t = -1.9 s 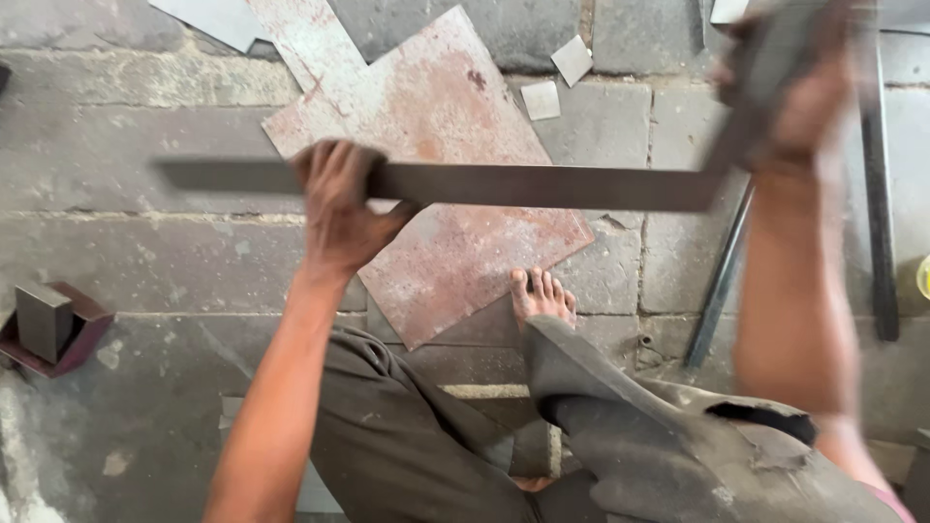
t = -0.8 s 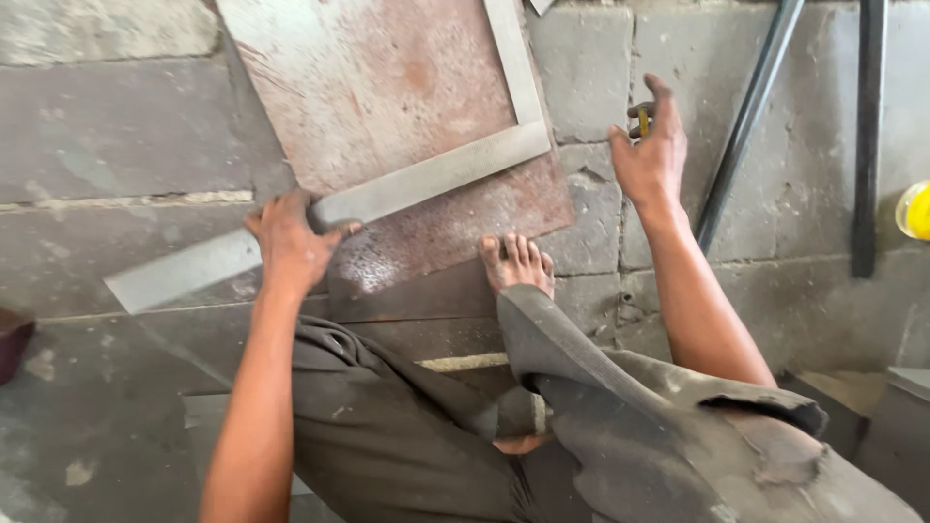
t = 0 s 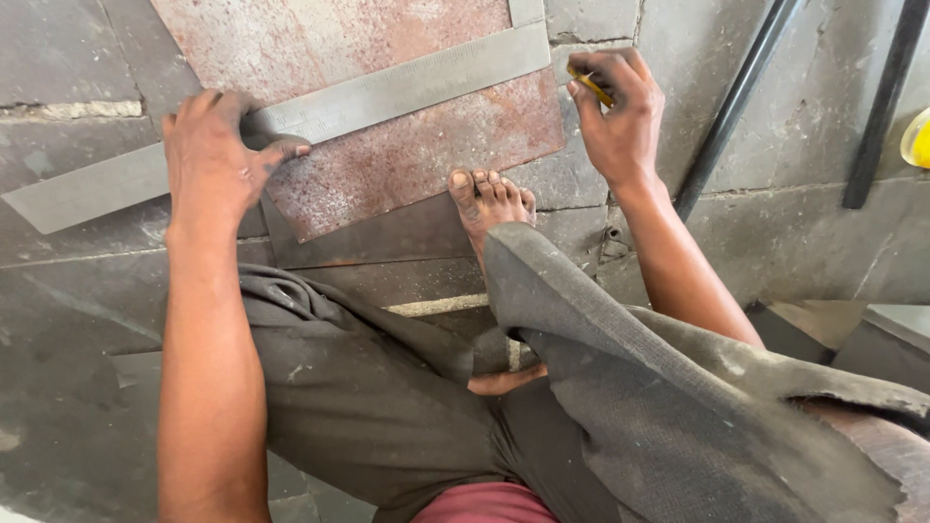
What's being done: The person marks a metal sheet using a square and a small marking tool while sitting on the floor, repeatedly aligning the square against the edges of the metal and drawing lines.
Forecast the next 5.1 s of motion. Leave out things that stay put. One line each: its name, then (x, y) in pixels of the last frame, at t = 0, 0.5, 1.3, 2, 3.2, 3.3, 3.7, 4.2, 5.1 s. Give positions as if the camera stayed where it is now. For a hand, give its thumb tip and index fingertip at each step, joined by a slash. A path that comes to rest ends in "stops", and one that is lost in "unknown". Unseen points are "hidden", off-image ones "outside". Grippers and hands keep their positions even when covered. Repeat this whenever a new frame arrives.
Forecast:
L-shaped steel square: (371, 100) (374, 98) (375, 95) (324, 123) (350, 119) stops
small yellow marking tool: (591, 87) (558, 100) (526, 84) (545, 90) (534, 128) (496, 136) (431, 140) (430, 127) (420, 191)
left hand: (306, 154)/(250, 117) (300, 154)/(248, 117) (302, 148)/(253, 116) (270, 174)/(217, 140) (276, 171)/(240, 123) (280, 166)/(245, 119) (278, 165)/(243, 122) (281, 163)/(245, 119) (279, 162)/(237, 122)
right hand: (575, 84)/(574, 64) (540, 105)/(546, 86) (535, 82)/(532, 86) (536, 95)/(536, 82) (515, 135)/(518, 115) (483, 143)/(484, 125) (425, 148)/(421, 134) (444, 140)/(443, 142) (431, 185)/(422, 182)

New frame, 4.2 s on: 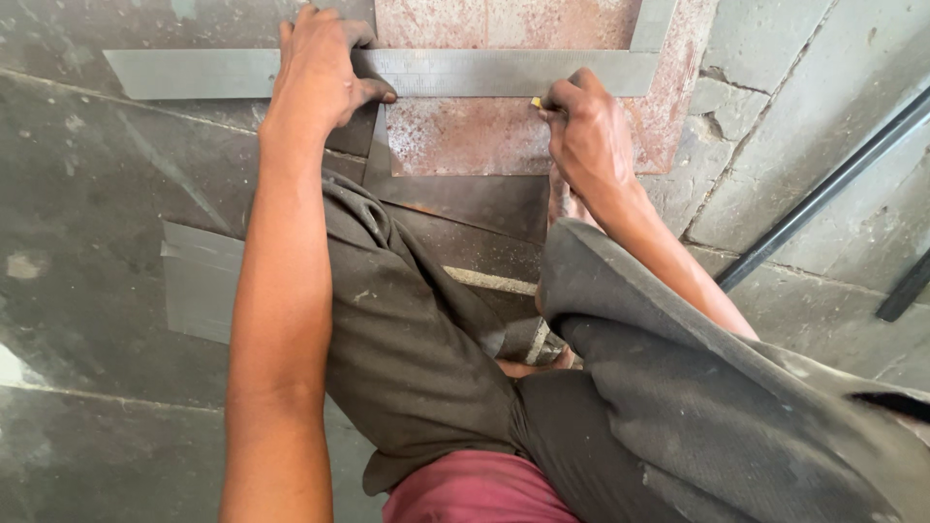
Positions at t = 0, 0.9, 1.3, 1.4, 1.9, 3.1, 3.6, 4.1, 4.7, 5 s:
L-shaped steel square: (472, 73) (471, 74) outside outside outside outside outside outside outside outside
small yellow marking tool: (542, 105) (516, 162) (708, 43) (726, 18) outside outside outside outside (631, 21) outside
left hand: (387, 100)/(369, 48) (389, 98)/(362, 48) outside outside outside outside outside outside outside outside
right hand: (551, 120)/(549, 122) (527, 159)/(520, 154) (684, 52)/(699, 26) (711, 32)/(728, 7) outside outside outside outside (626, 26)/(624, 8) outside

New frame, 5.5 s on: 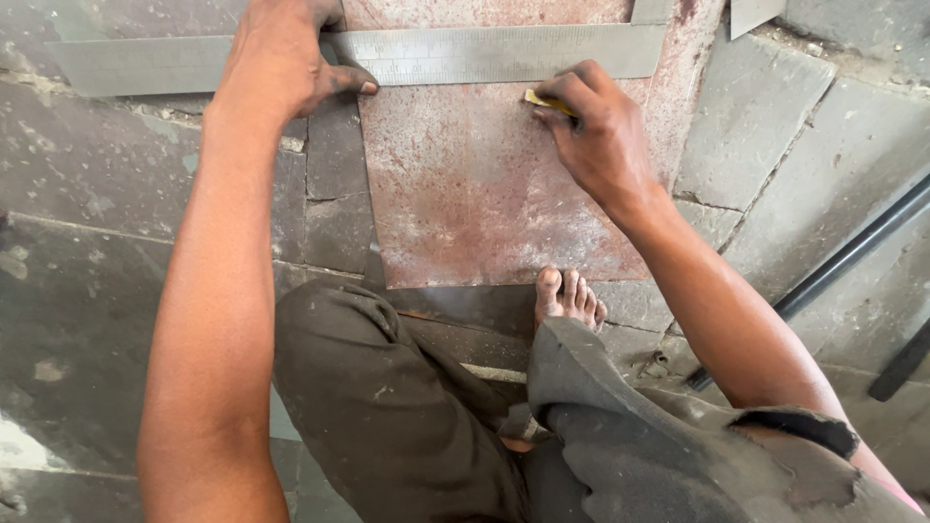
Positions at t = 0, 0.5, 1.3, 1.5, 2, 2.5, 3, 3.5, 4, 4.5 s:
L-shaped steel square: (458, 55) (452, 50) (456, 42) (429, 68) (428, 219) (444, 258) (442, 246) (441, 251) (434, 245) (378, 242)
small yellow marking tool: (548, 102) (532, 84) (513, 76) (531, 242) (685, 215) (670, 199) (655, 182) (642, 222) (630, 261) (607, 231)
left hand: (371, 85)/(342, 21) (371, 79)/(339, 14) (365, 79)/(335, 15) (353, 111)/(317, 56) (370, 212)/(328, 211) (374, 249)/(312, 249) (381, 244)/(316, 239) (382, 244)/(341, 245) (376, 241)/(314, 241) (283, 221)/(269, 217)
right hand: (540, 108)/(544, 91) (542, 90)/(539, 86) (528, 97)/(525, 97) (540, 244)/(537, 235) (694, 229)/(690, 210) (582, 288)/(581, 270) (661, 193)/(665, 177) (622, 62)/(620, 39) (640, 286)/(642, 249) (625, 248)/(622, 239)

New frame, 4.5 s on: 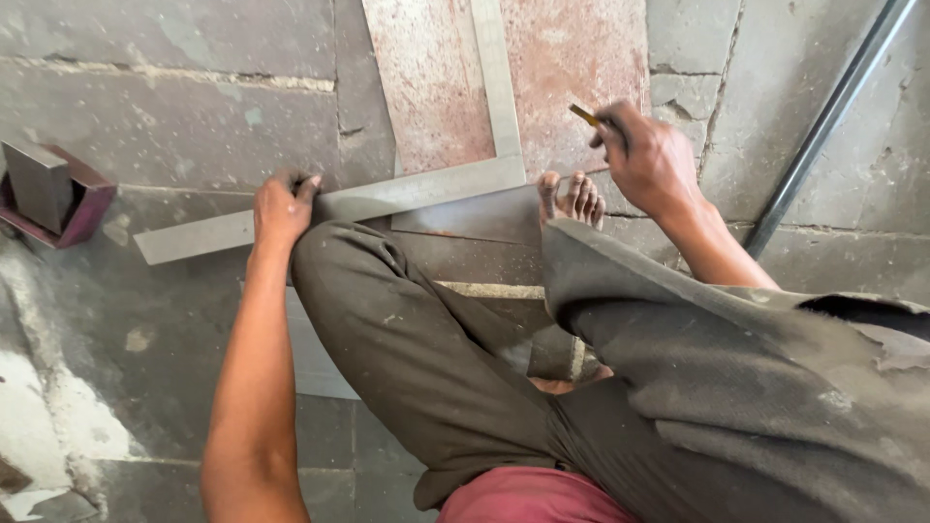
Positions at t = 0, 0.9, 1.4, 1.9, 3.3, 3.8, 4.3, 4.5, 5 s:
L-shaped steel square: (400, 195) (396, 207) (393, 213) (388, 214) (385, 216) (385, 214) (385, 208) (385, 207) (340, 195)
small yellow marking tool: (586, 116) (538, 63) (514, 25) (575, 118) (502, 11) (497, 2) outside (530, 58) (618, 212)
left hand: (317, 178)/(306, 180) (351, 201)/(323, 202) (351, 206)/(322, 209) (346, 207)/(315, 215) (339, 209)/(312, 216) (341, 207)/(304, 215) (340, 203)/(310, 208) (345, 200)/(316, 205) (283, 203)/(255, 210)
right hand: (605, 128)/(602, 122) (552, 86)/(554, 59) (516, 9)/(518, 13) (594, 132)/(574, 100) (511, 23)/(510, 6) (521, 111)/(515, 103) (502, 2)/outside (533, 145)/(520, 123) (631, 220)/(620, 188)

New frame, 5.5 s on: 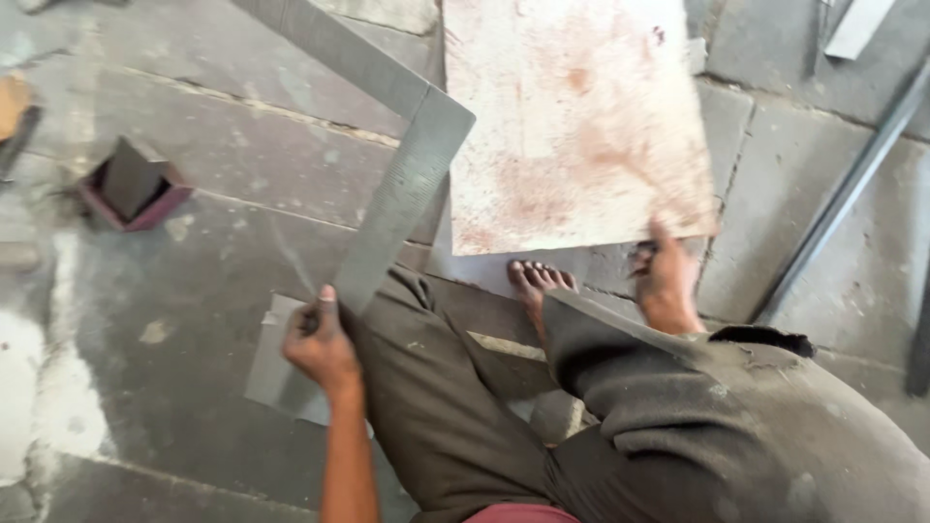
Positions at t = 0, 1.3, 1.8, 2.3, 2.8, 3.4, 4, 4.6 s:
L-shaped steel square: (404, 189) (289, 183) (337, 185) (421, 121) (525, 152) (523, 153) (525, 151) (504, 170)
rusty notched metal sheet: (574, 109) (533, 26) (570, 124) (523, 215) stops
small yellow marking tool: hidden hidden hidden hidden (712, 181) (674, 170) (640, 157) (659, 176)
left hand: (327, 288)/(329, 314) (299, 276)/(324, 297) (304, 277)/(323, 304) (383, 232)/(343, 229) (484, 178)/(458, 151) (485, 174)/(468, 144) (487, 171)/(472, 138) (426, 194)/(405, 164)
right hand: (656, 220)/(657, 229) (645, 59)/(670, 67) (683, 191)/(717, 148) (692, 221)/(701, 189) (700, 179)/(705, 156) (662, 172)/(665, 159) (639, 165)/(643, 156) (647, 179)/(649, 170)

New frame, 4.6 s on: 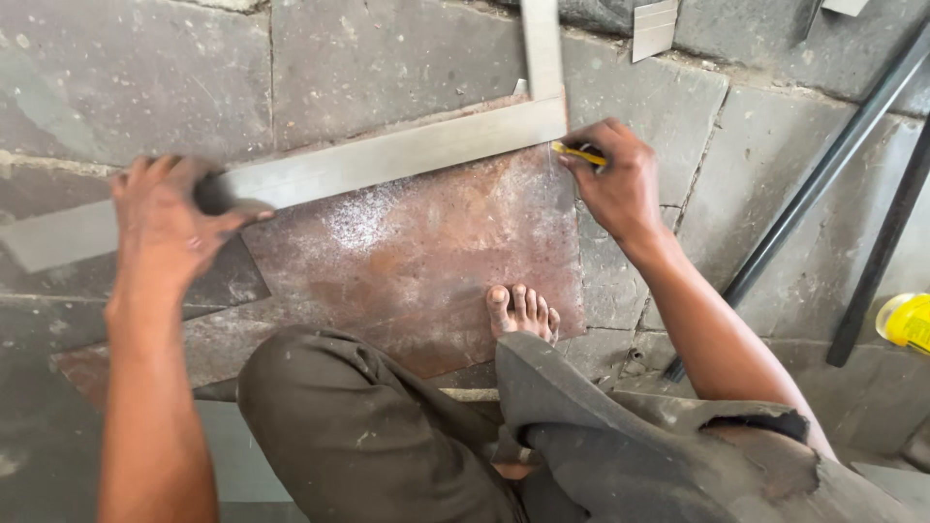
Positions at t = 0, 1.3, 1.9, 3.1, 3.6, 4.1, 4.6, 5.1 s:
L-shaped steel square: (375, 157) (365, 160) (396, 138) (378, 160) (390, 152) (405, 142) stops
small yellow marking tool: (580, 153) (494, 221) (443, 194) hidden (469, 215) (423, 180) (412, 169) (410, 202)
left hand: (268, 222)/(221, 179) (244, 225)/(188, 183) (258, 196)/(206, 153) (248, 222)/(193, 181) (268, 212)/(214, 166) (271, 199)/(219, 160) stops
right hand: (565, 157)/(566, 146) (488, 229)/(484, 214) (439, 199)/(436, 188) (496, 183)/(494, 144) (466, 222)/(460, 207) (426, 188)/(417, 172) (419, 172)/(417, 171) (416, 216)/(408, 207)

